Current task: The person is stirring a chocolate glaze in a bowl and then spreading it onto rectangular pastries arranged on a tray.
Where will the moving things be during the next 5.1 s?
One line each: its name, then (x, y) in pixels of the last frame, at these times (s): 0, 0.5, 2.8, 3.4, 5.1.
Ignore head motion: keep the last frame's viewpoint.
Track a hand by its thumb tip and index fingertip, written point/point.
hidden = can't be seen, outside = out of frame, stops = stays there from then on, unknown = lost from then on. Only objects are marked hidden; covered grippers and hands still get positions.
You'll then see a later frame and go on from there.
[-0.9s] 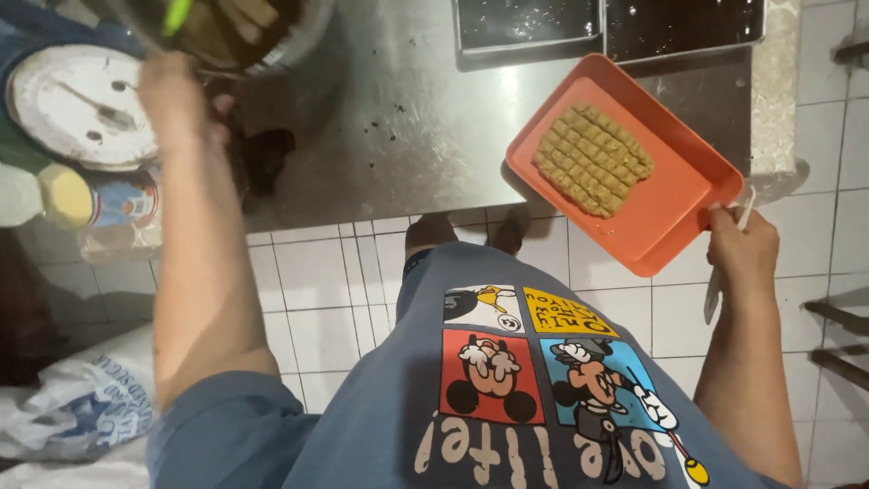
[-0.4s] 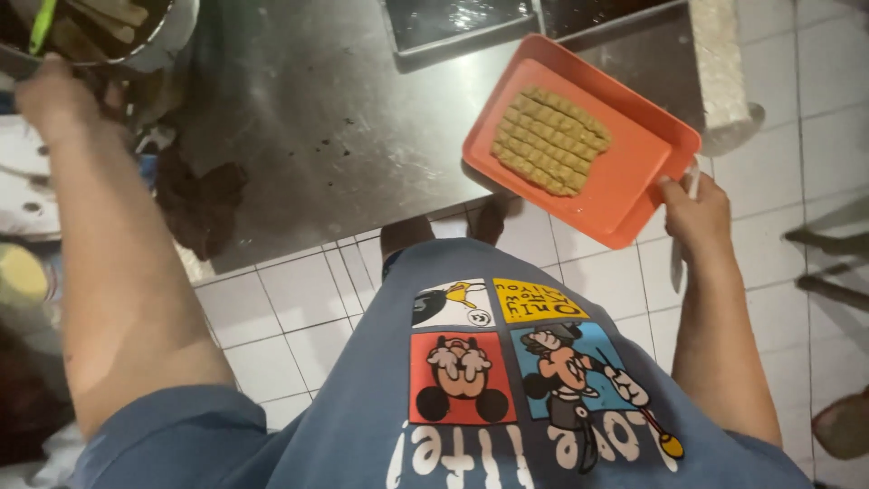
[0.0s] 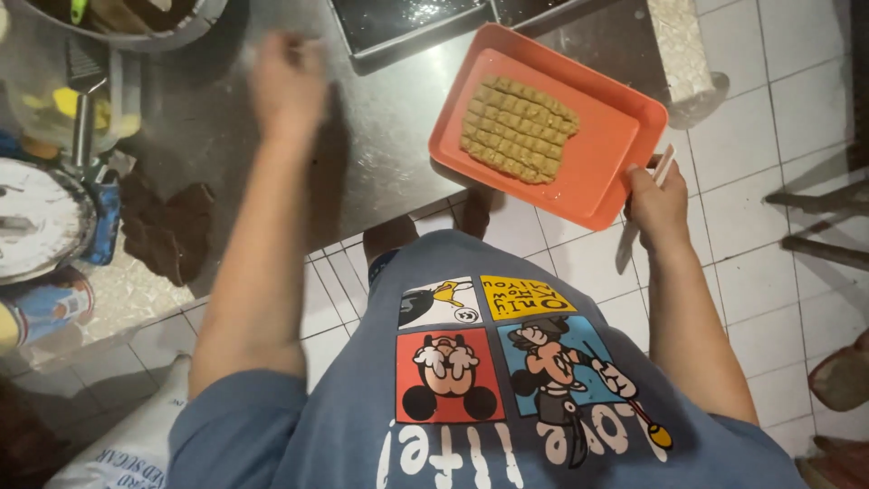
orange plastic tray with scored dough: (549, 126) (610, 103) (505, 126) stops
white plastic spatula: (644, 211) (724, 147) hidden (568, 103) (522, 100)
black metal baking tray: (410, 22) (372, 65) (325, 155) stops
left hand: (298, 43)/(293, 44) (329, 123)/(328, 118) (456, 137)/(454, 139) (303, 181)/(299, 174) (449, 134)/(455, 136)
right hand: (636, 169)/(637, 164) (721, 95)/(714, 105) unknown

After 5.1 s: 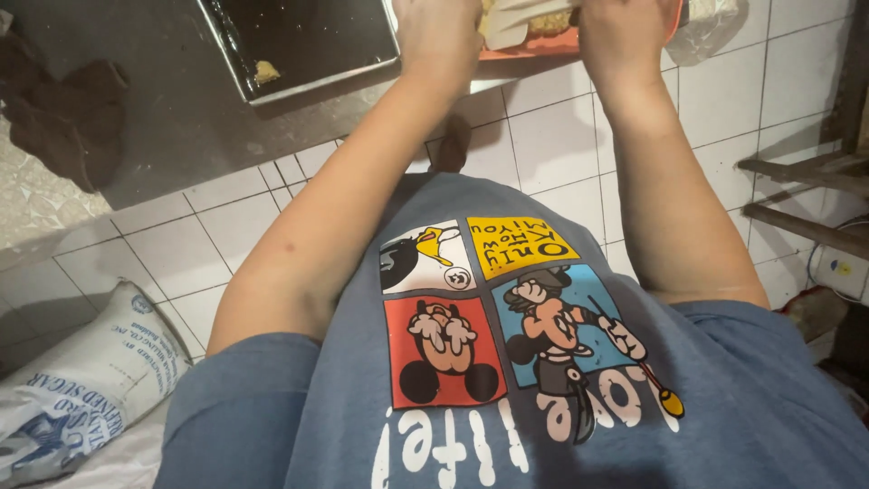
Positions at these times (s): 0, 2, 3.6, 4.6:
white plastic spatula: (543, 11) (604, 10) (587, 8) (790, 18)
small dough piece: hidden (493, 16) (323, 55) hidden
left hand: (454, 43)/(461, 45) (483, 30)/(474, 37) (493, 42)/(490, 48) (367, 18)/(365, 2)
right hand: (613, 1)/(621, 8) outside outside outside

